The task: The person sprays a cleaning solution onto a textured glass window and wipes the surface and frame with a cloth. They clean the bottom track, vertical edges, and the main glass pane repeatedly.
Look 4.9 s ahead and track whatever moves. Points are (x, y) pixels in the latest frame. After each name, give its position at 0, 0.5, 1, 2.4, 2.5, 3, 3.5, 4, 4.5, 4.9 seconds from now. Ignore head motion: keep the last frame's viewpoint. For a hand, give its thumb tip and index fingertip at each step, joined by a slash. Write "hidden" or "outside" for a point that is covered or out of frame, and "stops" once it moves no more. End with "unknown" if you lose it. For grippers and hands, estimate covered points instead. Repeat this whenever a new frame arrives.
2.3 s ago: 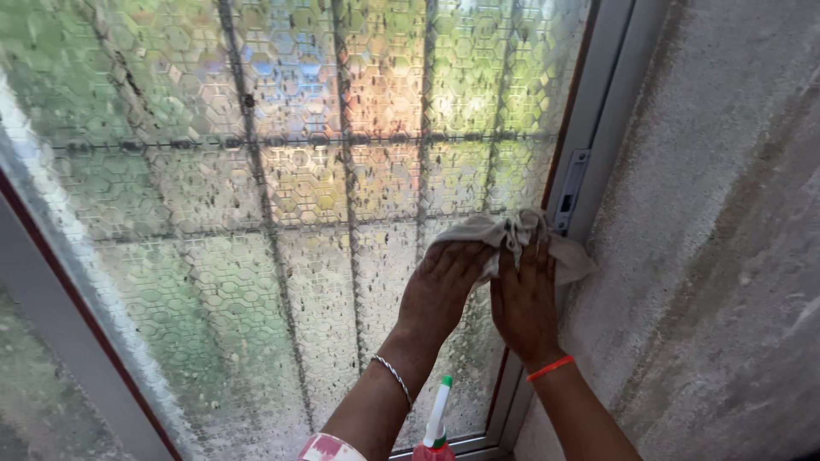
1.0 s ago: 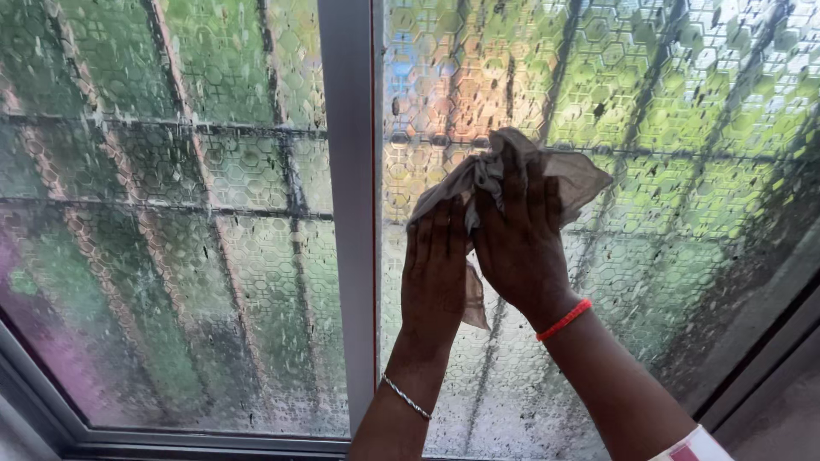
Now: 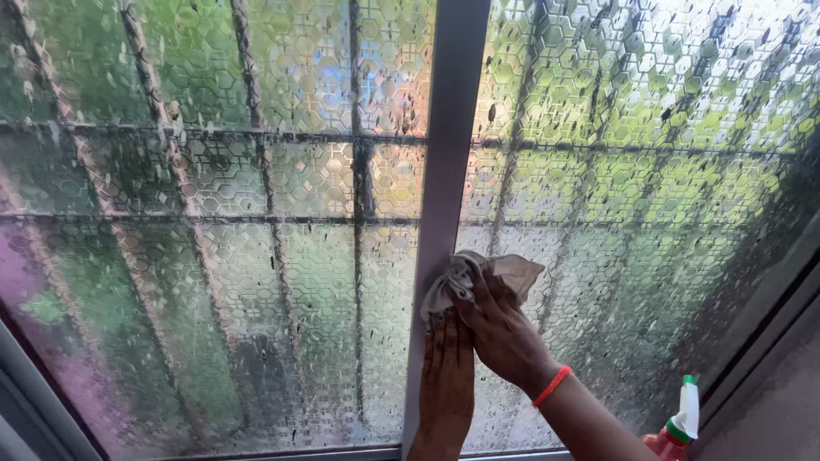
grey cleaning cloth: (471, 280) (473, 94) (459, 204) (429, 405) (427, 420) (408, 444) outside outside outside outside
left hand: (461, 364)/(460, 320) (453, 216)/(446, 160) (437, 279)/(419, 232) outside/(413, 425) outside/(411, 440) outside/(398, 454) outside outside outside outside
right hand: (469, 319)/(453, 289) (446, 150)/(433, 97) (434, 252)/(426, 219) (426, 433)/(415, 402) (426, 449)/(413, 418) outside/(414, 446) outside outside outside/(535, 453) outside

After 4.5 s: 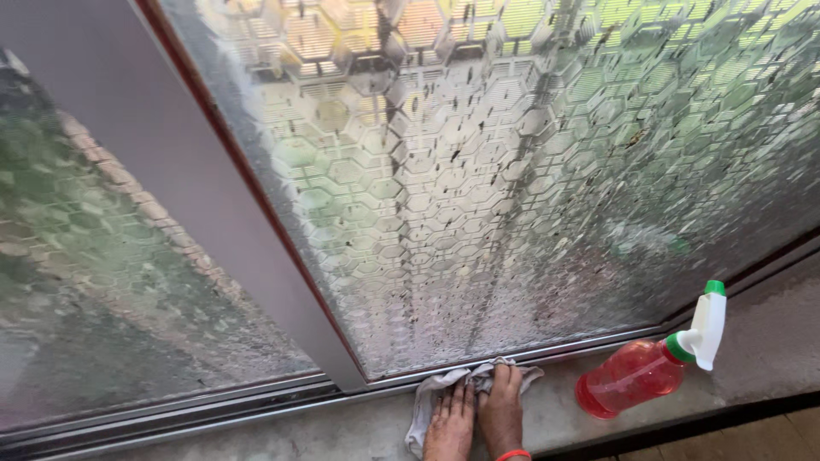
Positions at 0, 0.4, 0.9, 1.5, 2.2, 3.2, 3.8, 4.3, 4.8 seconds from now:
grey cleaning cloth: (466, 382) (348, 403) (317, 353) (270, 328) outside outside hidden hidden hidden
left hand: (465, 416)/(466, 382) (361, 430)/(350, 393) (319, 407)/(301, 352) (276, 384)/(251, 315) (40, 201)/outside outside unknown
right hand: (481, 388)/(495, 361) (361, 412)/(366, 391) (323, 382)/(318, 354) (290, 361)/(261, 325) unknown

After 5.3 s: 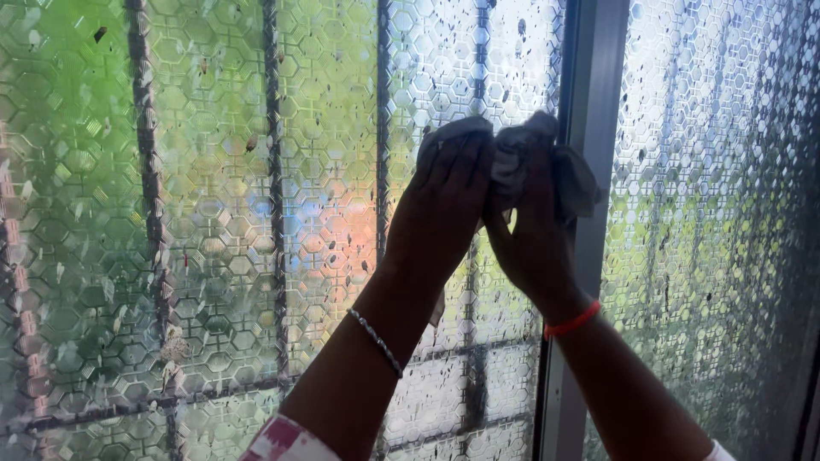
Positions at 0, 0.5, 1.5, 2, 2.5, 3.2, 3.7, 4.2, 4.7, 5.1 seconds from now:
grey cleaning cloth: (506, 156) (504, 95) outside outside outside outside (263, 29) (429, 113) (243, 7) (18, 83)
left hand: (481, 191)/(487, 138) (476, 138)/(508, 93) unknown
right hand: (488, 202)/(531, 146) (507, 122)/(531, 65) outside unknown

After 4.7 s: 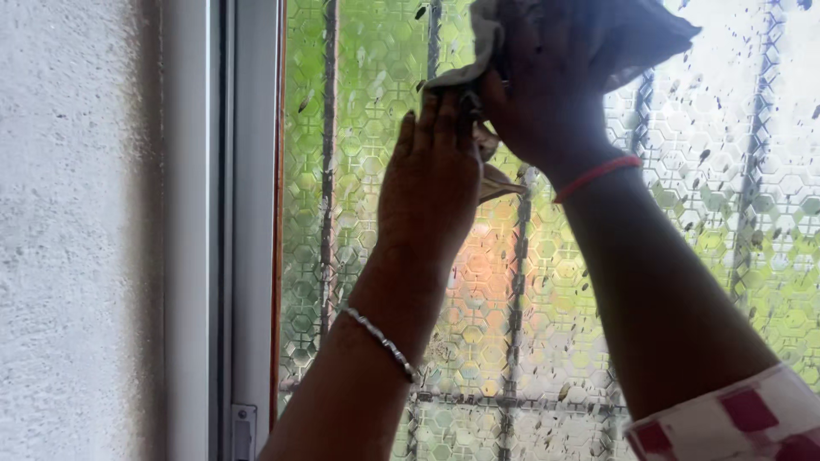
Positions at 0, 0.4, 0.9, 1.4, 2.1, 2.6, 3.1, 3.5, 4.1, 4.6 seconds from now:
grey cleaning cloth: (532, 45) (369, 123) (588, 110) (766, 190) (797, 237) (625, 126) (364, 173) (334, 238) (326, 160) (401, 219)
left hand: (468, 162)/(458, 103) (361, 264)/(333, 217) (492, 207)/(487, 136) (658, 254)/(680, 202) (734, 299)/(731, 252) (582, 185)/(571, 143) (360, 264)/(328, 218) (357, 325)/(319, 287) (325, 246)/(298, 199) (395, 307)/(376, 251)
right hand: (487, 74)/(512, 11) (331, 190)/(315, 137) (568, 146)/(587, 96) (763, 234)/(808, 179) (746, 279)/(786, 230) (596, 174)/(627, 110) (354, 234)/(351, 176) (340, 301)/(325, 255) (321, 214)/(311, 164) (399, 267)/(390, 218)

